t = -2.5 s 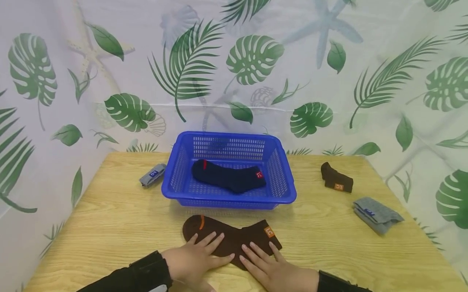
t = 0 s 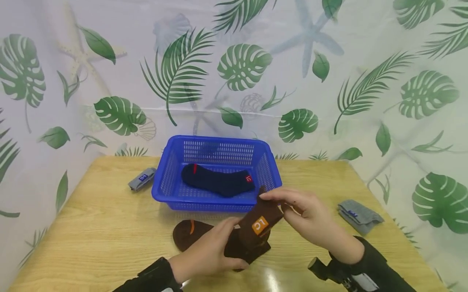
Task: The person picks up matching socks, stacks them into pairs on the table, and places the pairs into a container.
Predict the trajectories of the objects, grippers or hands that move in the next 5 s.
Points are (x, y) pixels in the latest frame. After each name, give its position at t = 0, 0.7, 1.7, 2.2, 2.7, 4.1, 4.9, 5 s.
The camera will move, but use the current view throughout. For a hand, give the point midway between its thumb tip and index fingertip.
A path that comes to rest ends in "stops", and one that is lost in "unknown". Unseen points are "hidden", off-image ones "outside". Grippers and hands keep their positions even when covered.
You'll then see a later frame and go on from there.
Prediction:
brown sock with orange logo: (255, 228) (243, 221) (225, 243) (226, 244) (226, 245) (225, 241) stops
left hand: (253, 235) (216, 214) (203, 220) (203, 222) (203, 226) (230, 256) (213, 238) (209, 240)
right hand: (274, 197) (283, 195) (269, 233) (270, 236) (269, 238) (238, 250) (252, 237) (255, 238)

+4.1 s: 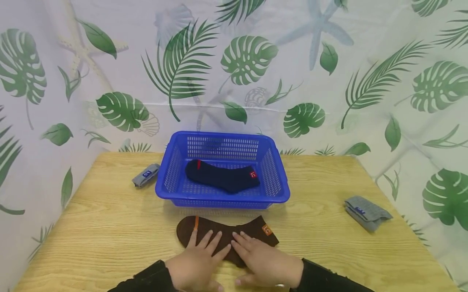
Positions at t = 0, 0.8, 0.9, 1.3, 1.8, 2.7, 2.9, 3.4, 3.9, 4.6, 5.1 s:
brown sock with orange logo: (229, 238) (229, 238) (229, 238) (229, 238) (230, 247) (224, 249) (223, 226) (222, 174) (224, 169) (226, 178) (227, 178)
brown sock with orange logo: (229, 234) (229, 234) (229, 234) (229, 234) (229, 240) (227, 243) (225, 220) (223, 169) (225, 167) (226, 177) (227, 177)
left hand: (235, 253) (217, 235) (213, 237) (213, 235) (201, 217) (198, 215) (198, 193) (196, 149) (205, 144) (203, 159) (222, 169)
right hand: (242, 248) (257, 234) (260, 235) (261, 238) (272, 223) (263, 222) (261, 204) (263, 158) (256, 156) (259, 167) unknown

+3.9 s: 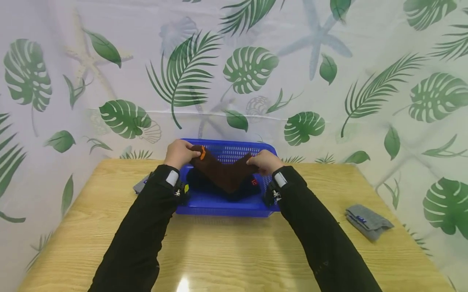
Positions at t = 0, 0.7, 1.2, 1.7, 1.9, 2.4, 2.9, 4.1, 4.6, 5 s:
brown sock with orange logo: (227, 176) (227, 186) stops
brown sock with orange logo: (227, 174) (227, 184) stops
gray sock with blue logo: (140, 186) (140, 186) (140, 186) (140, 186) (140, 186) (146, 182) (151, 178) (229, 254) (228, 254) (235, 259)
left hand: (207, 150) (204, 166) (223, 176) (219, 181) (217, 180) (219, 163) (167, 176) unknown
right hand: (257, 163) (259, 174) unknown

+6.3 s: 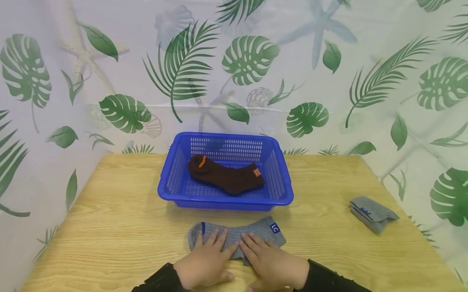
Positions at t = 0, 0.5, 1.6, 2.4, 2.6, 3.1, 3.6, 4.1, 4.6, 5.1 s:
gray sock with blue logo: (373, 213) (373, 213) hidden (331, 186) (324, 175) (317, 185) (263, 224) (232, 239) stops
left hand: (242, 248) (235, 254) (221, 253) (220, 255) (219, 253) (246, 220) (237, 219) (206, 218) (210, 223) (211, 226)

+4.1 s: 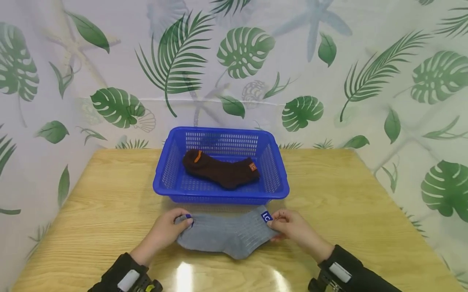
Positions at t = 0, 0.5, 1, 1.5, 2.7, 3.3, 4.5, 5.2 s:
gray sock with blue logo: (228, 240) (228, 240) (228, 240) (228, 240) (228, 240) (228, 240) (228, 225) (223, 229)
left hand: (202, 213) (206, 218) (207, 221) (230, 244) (205, 217) (227, 238) (206, 211) (200, 217)
right hand: (273, 216) (272, 218) (273, 218) (248, 242) (267, 221) (247, 248) (274, 214) (272, 213)

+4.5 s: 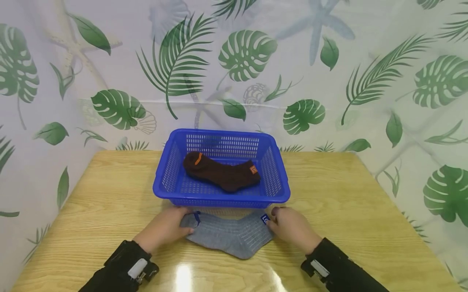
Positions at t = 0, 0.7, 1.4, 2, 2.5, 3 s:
gray sock with blue logo: (230, 238) (229, 244) (225, 165) (224, 164) (224, 173) (225, 176)
gray sock with blue logo: (230, 234) (230, 240) (226, 161) (225, 161) (224, 172) (226, 175)
left hand: (206, 214) (200, 220) (203, 136) (203, 135) (205, 150) (205, 155)
right hand: (274, 218) (272, 217) (266, 156) (261, 154) (260, 165) (259, 164)

